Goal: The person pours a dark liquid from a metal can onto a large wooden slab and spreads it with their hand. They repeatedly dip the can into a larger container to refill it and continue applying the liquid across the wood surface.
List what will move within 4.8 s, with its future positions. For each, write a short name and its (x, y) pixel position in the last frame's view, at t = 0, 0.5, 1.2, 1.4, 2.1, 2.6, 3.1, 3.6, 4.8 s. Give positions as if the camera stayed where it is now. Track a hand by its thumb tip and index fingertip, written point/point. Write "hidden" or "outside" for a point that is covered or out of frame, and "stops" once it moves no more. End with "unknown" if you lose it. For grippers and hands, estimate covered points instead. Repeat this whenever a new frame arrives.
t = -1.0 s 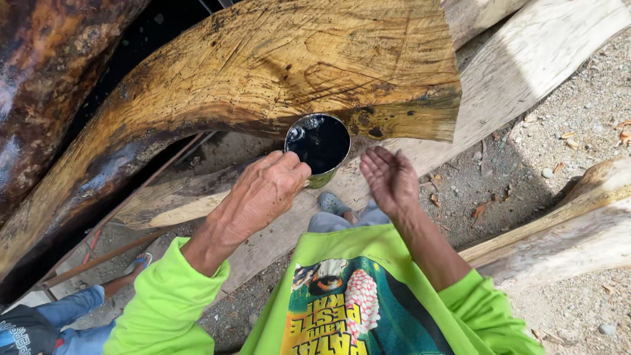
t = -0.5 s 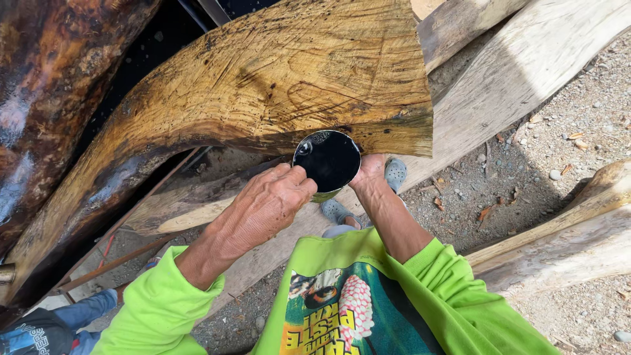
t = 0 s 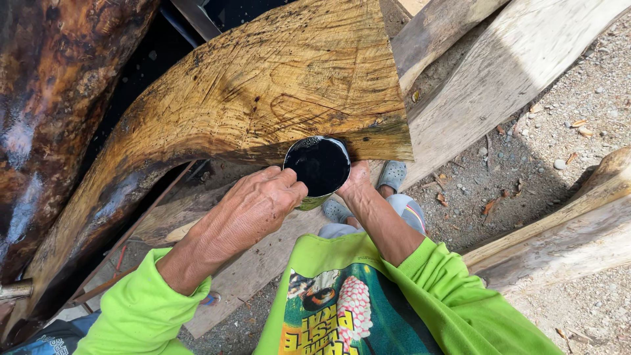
metal can with green label: (317, 171) (264, 182) (218, 210) (233, 200) (268, 180) (264, 175) (253, 171) (223, 179) (234, 164)
left hand: (287, 202)/(293, 200) (253, 219)/(252, 212) (213, 233)/(213, 232) (225, 223)/(227, 221) (264, 202)/(256, 196) (262, 194)/(252, 189) (251, 192)/(242, 187) (223, 197)/(219, 193) (233, 184)/(230, 181)
right hand: (357, 134)/(324, 129) (352, 137)/(339, 130) (288, 118)/(296, 82) (328, 147)/(302, 97) (330, 104)/(322, 80) (331, 99)/(322, 79) (333, 102)/(323, 83) (333, 103)/(322, 82) (323, 122)/(317, 96)

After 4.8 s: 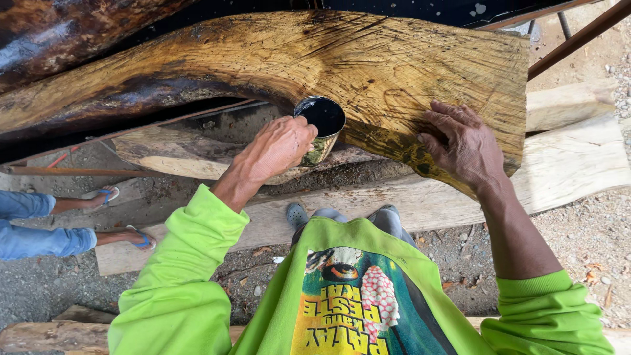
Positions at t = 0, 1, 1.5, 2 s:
metal can with green label: (319, 127) (555, 77) (591, 81) (567, 94)
left hand: (307, 144)/(306, 140) (567, 123)/(564, 102) (446, 130)/(430, 102) (448, 139)/(427, 115)
right hand: (422, 137)/(428, 113) (527, 125)/(547, 101) (546, 142)/(611, 40) (538, 147)/(595, 47)

